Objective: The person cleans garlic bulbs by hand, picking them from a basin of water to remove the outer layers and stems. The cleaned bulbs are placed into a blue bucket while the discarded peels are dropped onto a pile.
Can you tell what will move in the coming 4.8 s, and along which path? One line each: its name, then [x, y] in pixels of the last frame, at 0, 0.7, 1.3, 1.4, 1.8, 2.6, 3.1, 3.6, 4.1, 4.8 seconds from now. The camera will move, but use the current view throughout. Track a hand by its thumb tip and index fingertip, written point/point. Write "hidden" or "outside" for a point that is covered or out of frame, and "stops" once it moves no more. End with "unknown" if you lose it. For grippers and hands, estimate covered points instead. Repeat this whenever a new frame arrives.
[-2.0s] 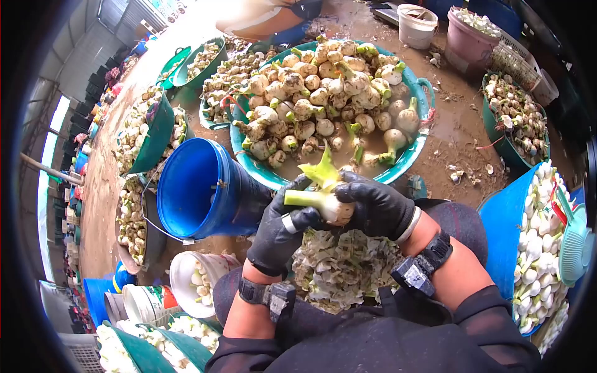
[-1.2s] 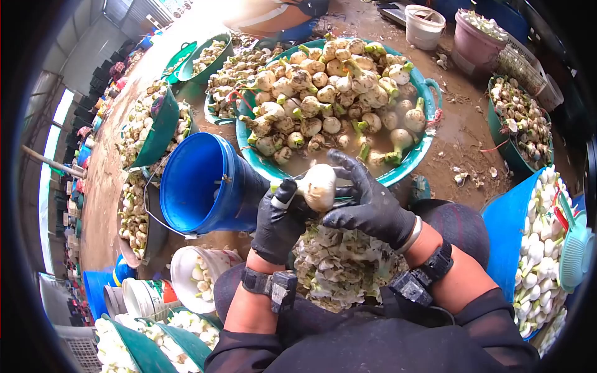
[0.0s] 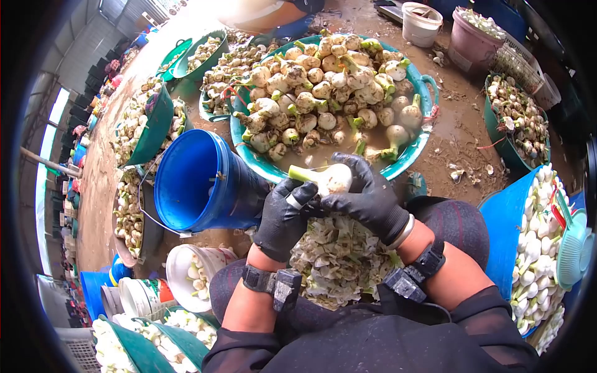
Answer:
garlic bulb with green stem: [334, 179] [336, 200] [290, 176] [302, 179] [319, 171] [308, 173] [216, 184] hidden hidden hidden
garlic bulb with green stem: [371, 154] [371, 154] [371, 154] [371, 154] [371, 154] [371, 154] [371, 154] [366, 157] [339, 175] [341, 186]
left hand: [310, 186]/[316, 177] [317, 198]/[325, 184] [266, 188]/[268, 175] [270, 185]/[275, 171] [315, 190]/[301, 175] [281, 186]/[278, 170] [324, 171]/[324, 154] [362, 145]/[359, 143] [316, 169]/[308, 150] [315, 187]/[319, 175]
right hand: [327, 198]/[331, 161] [345, 176]/[318, 177] [345, 234]/[347, 227] [333, 221]/[341, 212] [335, 181]/[344, 185] [324, 187]/[332, 185] [409, 124]/[404, 119] [402, 136]/[400, 131] [335, 184]/[331, 157] [347, 164]/[334, 153]

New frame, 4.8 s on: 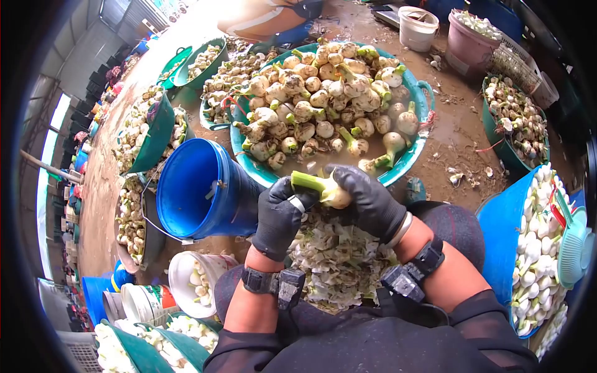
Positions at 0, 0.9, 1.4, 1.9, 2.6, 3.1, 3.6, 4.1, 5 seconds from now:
garlic bulb with green stem: [336, 194] [338, 210] [319, 194] [330, 192] [180, 174] hidden hidden hidden hidden
garlic bulb with green stem: [367, 166] [367, 166] [367, 166] [367, 166] [367, 166] [364, 172] [361, 180] [341, 183] [347, 196]
left hand: [312, 195]/[316, 183] [310, 200]/[315, 187] [294, 184]/[295, 181] [314, 194]/[308, 182] [231, 185]/[241, 182] [382, 172]/[380, 155] [343, 172]/[349, 168] [315, 182]/[319, 180] [324, 197]/[325, 180]
right hand: [342, 173]/[330, 162] [331, 191]/[325, 189] [331, 232]/[331, 211] [337, 201]/[337, 191] [344, 237]/[349, 234] [392, 237]/[380, 232] [355, 204]/[362, 155] [336, 200]/[336, 163] [354, 168]/[330, 188]

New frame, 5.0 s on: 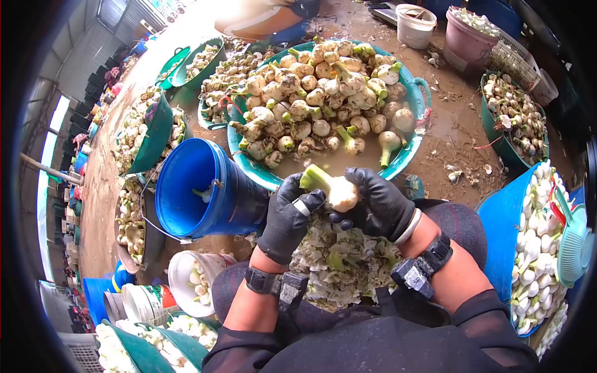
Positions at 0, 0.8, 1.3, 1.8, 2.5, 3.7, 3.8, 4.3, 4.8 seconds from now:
garlic bulb with green stem: [341, 194] [341, 190] [310, 196] [310, 187] [302, 187] [210, 190] hidden hidden hidden
garlic bulb with green stem: [354, 145] [354, 145] [354, 145] [354, 145] [354, 145] [354, 145] [354, 145] [359, 152] [325, 184]
left hand: [318, 195]/[320, 178] [311, 198]/[311, 175] [281, 190]/[291, 181] [291, 192]/[290, 178] [275, 186]/[283, 183] [301, 158]/[303, 148] [331, 148]/[330, 130] [346, 148]/[344, 144] [300, 179]/[296, 162]
right hand: [348, 166]/[325, 186] [328, 213]/[337, 169] [340, 178]/[329, 176] [336, 202]/[332, 187] [338, 206]/[344, 202] [368, 182]/[369, 182] [384, 165]/[381, 143] [386, 160]/[386, 146] [322, 205]/[322, 165]

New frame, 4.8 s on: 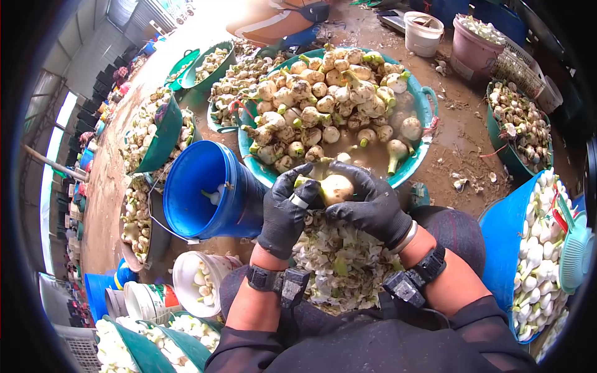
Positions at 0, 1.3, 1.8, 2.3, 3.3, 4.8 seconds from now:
garlic bulb with green stem: [336, 189] [345, 216] [276, 180] [212, 185] hidden hidden
garlic bulb with green stem: hidden hidden hidden [366, 171] [354, 178] [336, 197]
left hand: [311, 184]/[308, 167] [321, 207]/[322, 194] [263, 190]/[266, 177] [306, 177]/[306, 164] [316, 201]/[320, 194] [314, 195]/[318, 183]
right hand: [333, 209]/[333, 171] [342, 204]/[334, 195] [412, 143]/[394, 136] [365, 194]/[364, 182] [353, 195]/[354, 163] [343, 182]/[330, 191]

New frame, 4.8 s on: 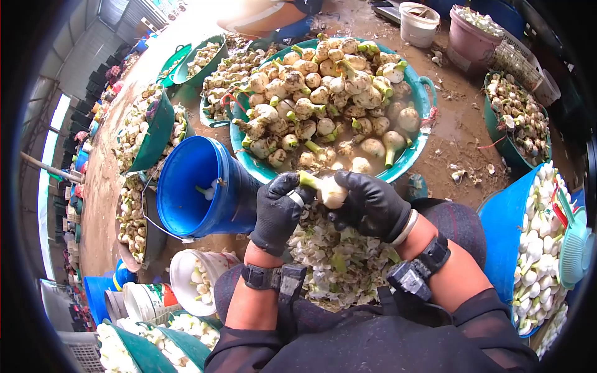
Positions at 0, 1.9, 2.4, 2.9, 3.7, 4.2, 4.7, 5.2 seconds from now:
garlic bulb with green stem: [332, 192] [321, 173] [335, 173] [185, 220] hidden hidden hidden hidden
left hand: [309, 190]/[313, 178] [298, 183]/[305, 172] [327, 198]/[331, 189] [179, 243]/[177, 230] [332, 178]/[332, 169] [323, 176]/[319, 173] [344, 231]/[341, 228] [322, 174]/[336, 165]
right hand: [339, 177]/[325, 186] [344, 183]/[346, 180] [359, 167]/[361, 171] [363, 170]/[363, 175] [393, 145]/[393, 151] stops

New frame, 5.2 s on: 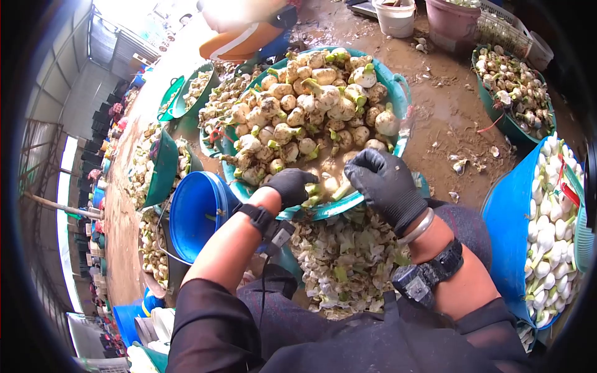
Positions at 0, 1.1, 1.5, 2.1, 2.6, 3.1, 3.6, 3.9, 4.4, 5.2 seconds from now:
garlic bulb with green stem: [312, 189] [286, 220] [295, 221] [289, 228] [277, 223] [287, 227] [271, 224] [283, 228] [277, 223] [274, 218]
left hand: [304, 195]/[318, 183] [274, 213]/[284, 204] [285, 217]/[290, 210] [278, 226]/[284, 203] [274, 224]/[275, 207] [299, 233]/[291, 217] [271, 220]/[272, 208] [292, 229]/[287, 212] [283, 219]/[279, 209] [266, 212]/[278, 205]
right hand: [349, 167]/[352, 173] [298, 219]/[299, 193] [310, 200]/[303, 203] [307, 202]/[294, 213] [319, 266]/[310, 248] [312, 228]/[312, 219] [319, 257]/[324, 253] [309, 229]/[310, 217] [316, 255]/[320, 251] [310, 236]/[309, 224]

